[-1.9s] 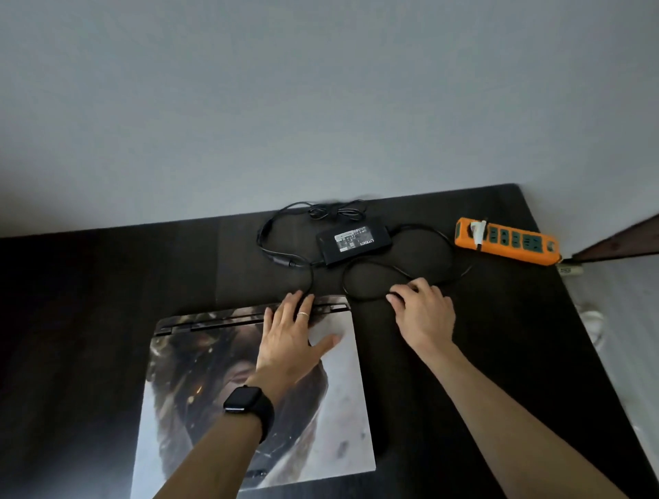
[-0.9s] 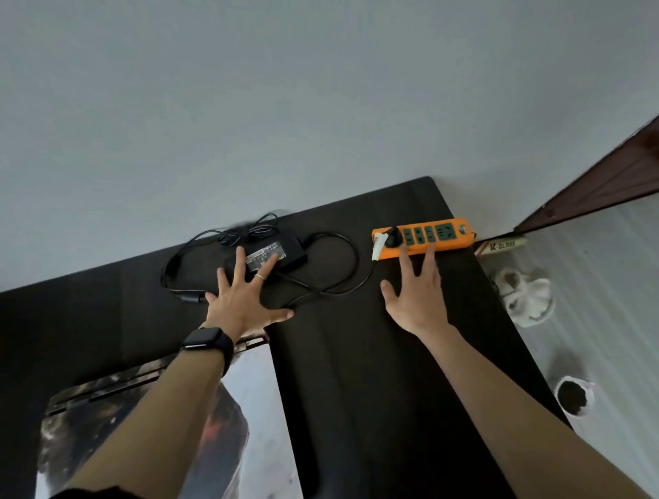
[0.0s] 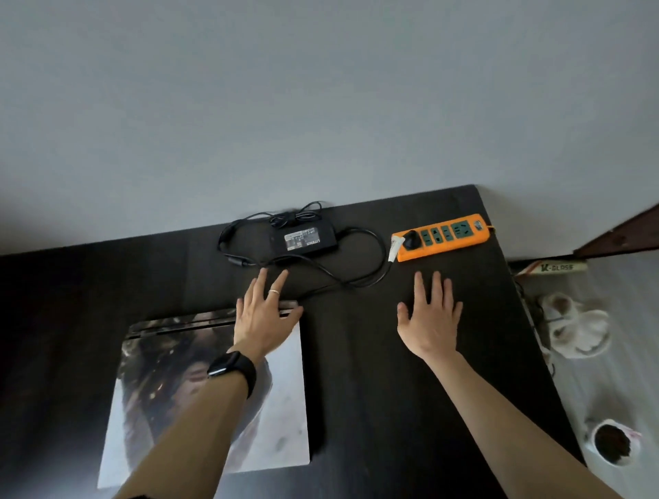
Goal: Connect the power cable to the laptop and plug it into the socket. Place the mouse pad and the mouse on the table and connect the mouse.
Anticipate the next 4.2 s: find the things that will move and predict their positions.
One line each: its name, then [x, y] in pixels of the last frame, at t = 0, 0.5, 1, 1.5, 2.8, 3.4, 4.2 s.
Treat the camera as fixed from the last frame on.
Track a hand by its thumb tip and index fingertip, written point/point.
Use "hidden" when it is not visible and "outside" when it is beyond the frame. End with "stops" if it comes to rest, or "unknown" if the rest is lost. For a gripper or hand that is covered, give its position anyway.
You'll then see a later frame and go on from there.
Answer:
laptop with printed lid: [206, 391] [211, 388] [200, 396] [197, 404] stops
left hand: [300, 308]/[282, 269] [160, 468]/[116, 449] [135, 484]/[85, 450] outside outside outside unknown
right hand: [399, 305]/[420, 271] [275, 473]/[308, 407] [268, 481]/[310, 430] outside outside outside outside

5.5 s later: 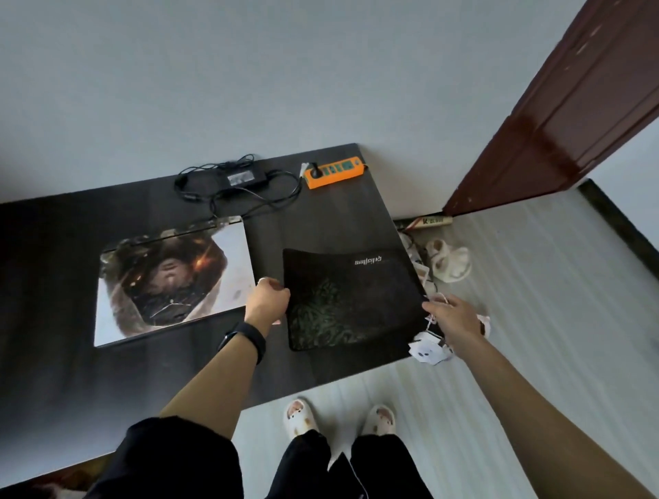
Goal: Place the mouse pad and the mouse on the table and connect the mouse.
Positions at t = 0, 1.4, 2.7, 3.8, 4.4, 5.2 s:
white wired mouse: [430, 348] [388, 297] [359, 284] [355, 285] [354, 278] [348, 279]
left hand: [288, 291]/[279, 286] [283, 281]/[288, 286] [318, 275]/[320, 281] [238, 256]/[246, 269] [282, 238]/[277, 245] [271, 244]/[266, 254]
right hand: [422, 301]/[427, 304] [363, 270]/[364, 262] [325, 267]/[313, 289] [331, 198]/[326, 203] [286, 249]/[287, 253] [278, 255]/[278, 262]

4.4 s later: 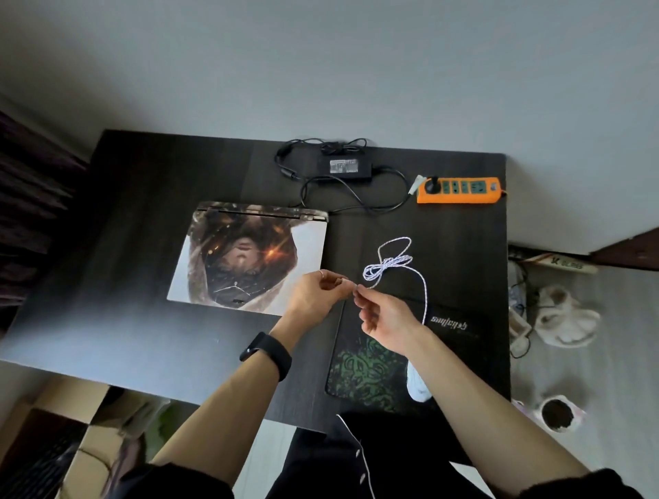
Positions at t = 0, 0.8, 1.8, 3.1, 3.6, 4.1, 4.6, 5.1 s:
white wired mouse: [418, 379] [411, 375] [430, 354] [421, 352] [420, 349] [424, 354] [420, 364] [413, 368]
left hand: [354, 282]/[347, 284] [339, 284]/[331, 289] [323, 272]/[307, 238] [320, 276]/[308, 238] [319, 276]/[309, 239] [324, 301]/[322, 272] [332, 362]/[325, 359] [331, 372]/[325, 372]
right hand: [355, 290]/[354, 296] [345, 290]/[342, 297] [363, 273]/[362, 276] [339, 272]/[338, 276] [335, 269]/[333, 274] [384, 309]/[388, 308] [397, 384]/[434, 383] [395, 388]/[428, 385]

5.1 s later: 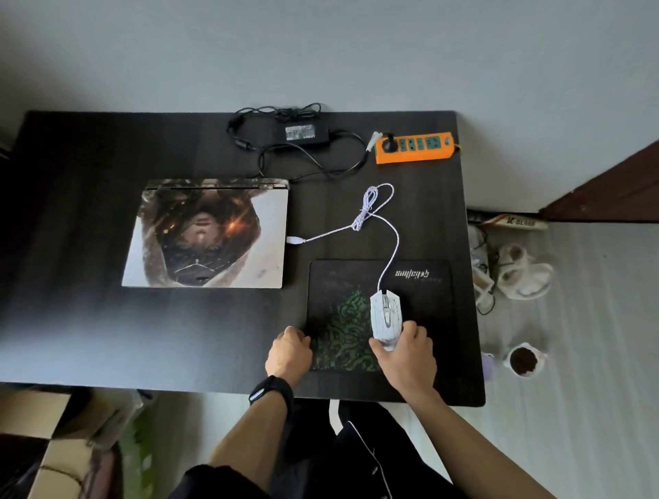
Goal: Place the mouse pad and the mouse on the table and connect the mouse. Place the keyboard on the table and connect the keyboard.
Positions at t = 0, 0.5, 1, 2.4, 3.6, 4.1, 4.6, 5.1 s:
black wired keyboard: hidden [5, 497] [5, 497] outside outside outside outside [172, 381]
left hand: [306, 336]/[300, 338] [272, 371]/[265, 352] outside/[33, 492] outside outside outside outside outside
right hand: [371, 342]/[402, 334] [355, 366]/[377, 356] [79, 465]/[79, 452] outside/[7, 468] outside outside outside [209, 464]/[205, 473]

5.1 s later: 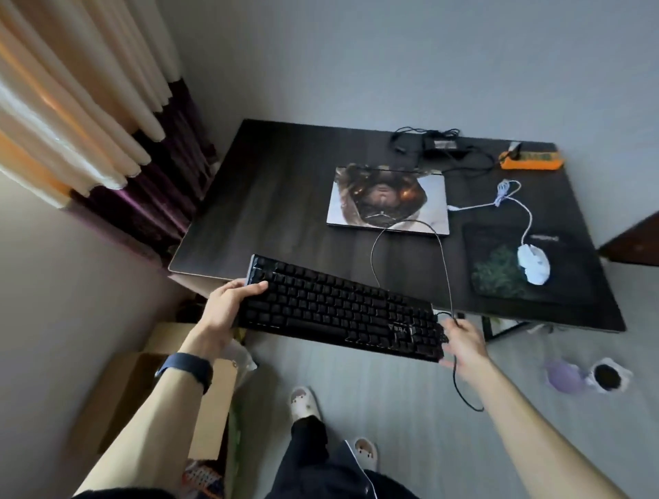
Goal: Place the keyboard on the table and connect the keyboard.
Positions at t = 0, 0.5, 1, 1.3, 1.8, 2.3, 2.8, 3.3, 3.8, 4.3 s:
black wired keyboard: [343, 309] [376, 265] [382, 261] [382, 264] [387, 266] [391, 268] [387, 264] [387, 265] [395, 251] [413, 238]
left hand: [270, 288]/[265, 288] [311, 244]/[313, 247] [319, 250]/[315, 251] [322, 248]/[309, 251] [323, 253]/[310, 254] [327, 253]/[315, 253] [323, 252]/[311, 252] [322, 254]/[310, 254] [427, 267]/[425, 261] [430, 231]/[439, 255]
right hand: [445, 318]/[440, 326] [462, 299]/[460, 299] [466, 276]/[466, 282] [469, 279]/[463, 284] [469, 285]/[461, 292] [468, 286]/[463, 296] [462, 281]/[457, 287] [461, 280]/[457, 288] [474, 268]/[467, 272] [446, 237]/[446, 244]

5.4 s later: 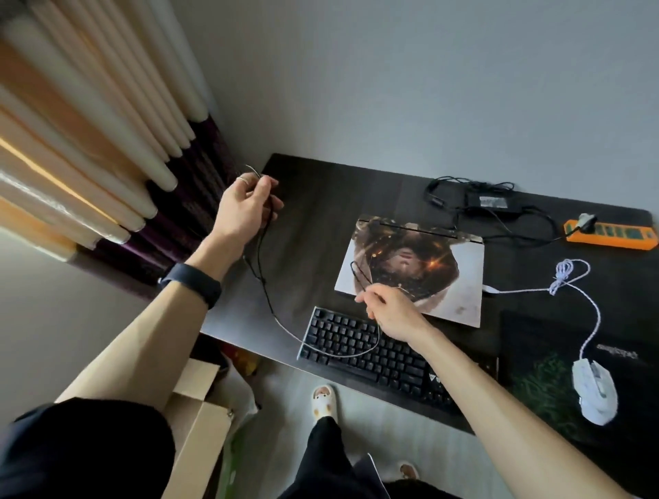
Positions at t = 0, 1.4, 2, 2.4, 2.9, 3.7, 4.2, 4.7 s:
black wired keyboard: [396, 362] [355, 313] [360, 323] [344, 317] [355, 307] [339, 282] [342, 287] [357, 312]
left hand: [265, 179]/[275, 186] [264, 244]/[283, 240] [246, 251]/[256, 253] [249, 236]/[263, 233] [303, 203]/[306, 209] [297, 222]/[301, 214] [301, 238]/[305, 230] [316, 264]/[317, 258]
right hand: [368, 291]/[357, 303] [339, 221]/[328, 233] [320, 234]/[327, 245] [306, 251]/[305, 252] [297, 257]/[297, 257] [312, 231]/[313, 226] [305, 230]/[306, 226] [326, 258]/[326, 258]

